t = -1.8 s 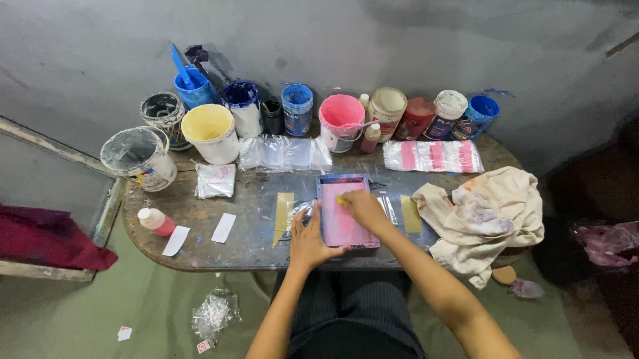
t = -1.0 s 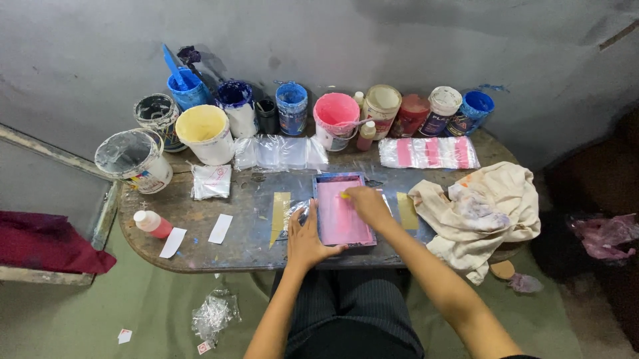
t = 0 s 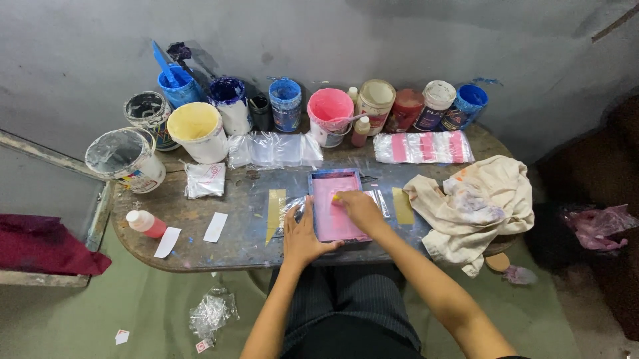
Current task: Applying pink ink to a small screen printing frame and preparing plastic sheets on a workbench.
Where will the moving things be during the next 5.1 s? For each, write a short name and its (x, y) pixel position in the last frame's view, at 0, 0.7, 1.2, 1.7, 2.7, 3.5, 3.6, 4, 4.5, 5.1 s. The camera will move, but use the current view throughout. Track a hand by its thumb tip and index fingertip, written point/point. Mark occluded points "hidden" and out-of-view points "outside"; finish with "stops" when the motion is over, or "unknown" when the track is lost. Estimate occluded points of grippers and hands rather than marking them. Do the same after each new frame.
small yellow squeegee: (336, 198) (337, 227) (343, 184) (349, 227) (336, 179) (333, 222) (334, 213) (324, 176) (324, 218) (339, 175)
right hand: (340, 200)/(333, 198) (345, 227)/(337, 226) (349, 184)/(339, 185) (357, 228)/(347, 227) (337, 180)/(334, 178) (341, 223)/(331, 221) (341, 215)/(333, 214) (326, 178)/(323, 176) (335, 219)/(321, 217) (343, 175)/(337, 175)

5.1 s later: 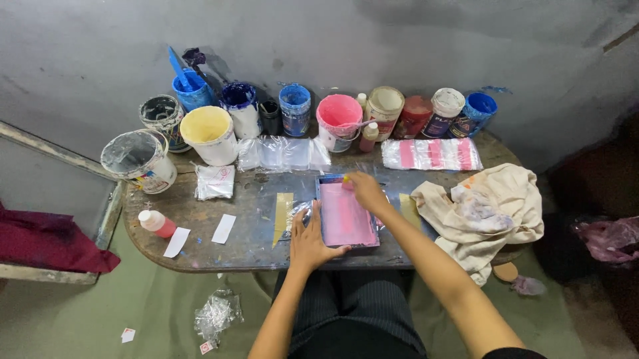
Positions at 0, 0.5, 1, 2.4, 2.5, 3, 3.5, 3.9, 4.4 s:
small yellow squeegee: (346, 179) (352, 222) (352, 183) (351, 234) (347, 232) (351, 217) (333, 214) (338, 212) (339, 211)
right hand: (350, 180)/(345, 179) (360, 223)/(349, 223) (355, 184)/(350, 182) (352, 235)/(348, 233) (348, 233)/(344, 231) (352, 220)/(348, 218) (336, 219)/(340, 217) (341, 220)/(343, 217) (343, 222)/(346, 219)

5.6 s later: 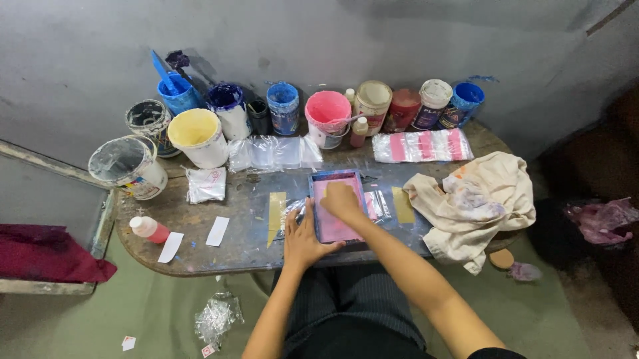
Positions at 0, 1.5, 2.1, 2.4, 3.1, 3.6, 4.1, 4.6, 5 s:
small blue screen printing frame with pink ink: (339, 206) (339, 206) (339, 206) (339, 206) (339, 208) (341, 207) (341, 207) (345, 205) (379, 186)
small yellow squeegee: (326, 191) (330, 183) (336, 231) (339, 240) (349, 238) stops
left hand: (344, 248)/(308, 201) (345, 247)/(308, 201) (343, 247)/(309, 201) (342, 247)/(309, 200) (298, 219)/(297, 209) (304, 223)/(295, 209) stops
right hand: (325, 202)/(332, 198) (335, 182)/(331, 185) (342, 231)/(337, 233) (344, 241)/(339, 238) (366, 225)/(373, 222) (368, 223)/(372, 220) (371, 223)/(374, 220) (377, 222)/(379, 218) (404, 211)/(408, 211)

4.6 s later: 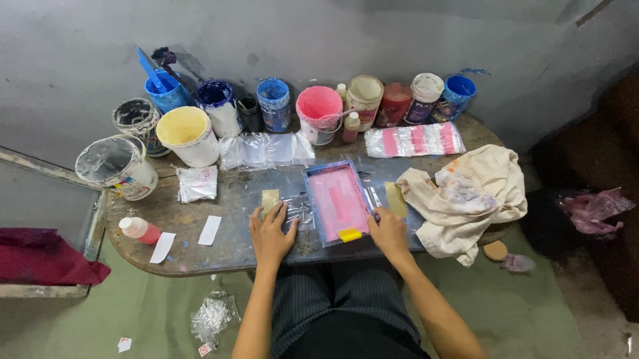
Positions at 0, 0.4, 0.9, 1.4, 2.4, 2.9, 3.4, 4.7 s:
small blue screen printing frame with pink ink: (337, 202) (372, 182) (310, 204) (301, 212) stops
small yellow squeegee: (349, 234) (349, 234) (349, 234) (349, 234) (349, 234) (296, 241) (296, 234) (288, 207)
left hand: (297, 221)/(286, 207) (293, 219)/(283, 207) (269, 216)/(267, 211) (270, 217)/(265, 220) (261, 222)/(261, 216) (308, 263)/(271, 211) (309, 257)/(268, 211) (306, 257)/(270, 212)
right hand: (369, 218)/(372, 214) (397, 207)/(400, 207) (338, 226)/(342, 223) (326, 231)/(332, 229) (321, 232)/(323, 228) (304, 242)/(300, 238) (304, 236)/(300, 233) (292, 213)/(295, 212)

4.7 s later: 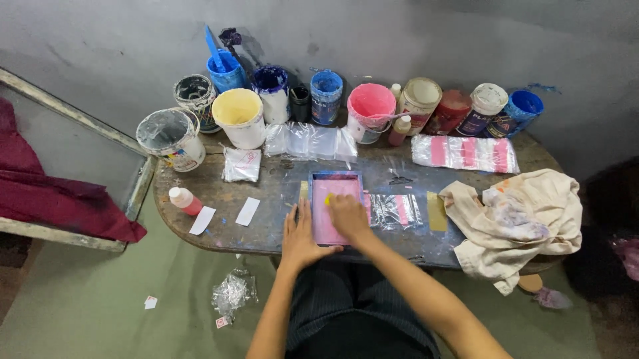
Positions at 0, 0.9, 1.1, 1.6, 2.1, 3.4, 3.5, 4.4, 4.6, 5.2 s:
small yellow squeegee: (329, 200) (328, 184) (320, 189) (321, 206) (331, 197) (344, 226) (344, 237) (329, 213) (327, 239) (320, 183)
right hand: (328, 207)/(331, 206) (326, 192)/(335, 193) (318, 193)/(327, 197) (323, 212)/(330, 211) (339, 200)/(335, 201) (353, 228)/(342, 228) (352, 238)/(342, 237) (337, 216)/(329, 216) (334, 241)/(325, 242) (334, 187)/(322, 184)

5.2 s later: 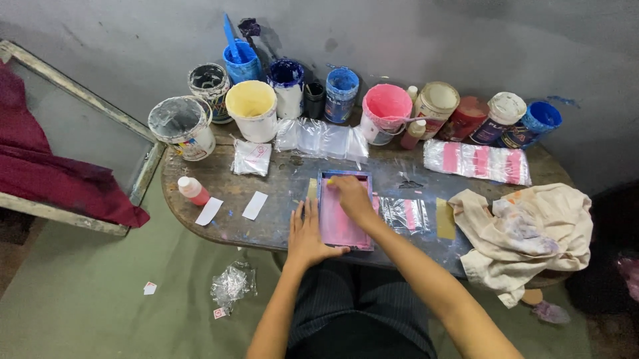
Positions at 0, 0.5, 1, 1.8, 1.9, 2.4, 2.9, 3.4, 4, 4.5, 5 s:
small yellow squeegee: (329, 182) (328, 216) (336, 201) (347, 203) (345, 218) (356, 180) (354, 217) (352, 238) (347, 232) (346, 189) hidden
right hand: (341, 187)/(330, 183) (335, 224)/(329, 217) (348, 208)/(334, 205) (356, 206)/(344, 204) (355, 222)/(344, 221) (361, 183)/(354, 180) (362, 218)/(354, 217) (356, 240)/(353, 237) (347, 234)/(343, 233) (345, 194)/(349, 192) (330, 208)/(331, 208)

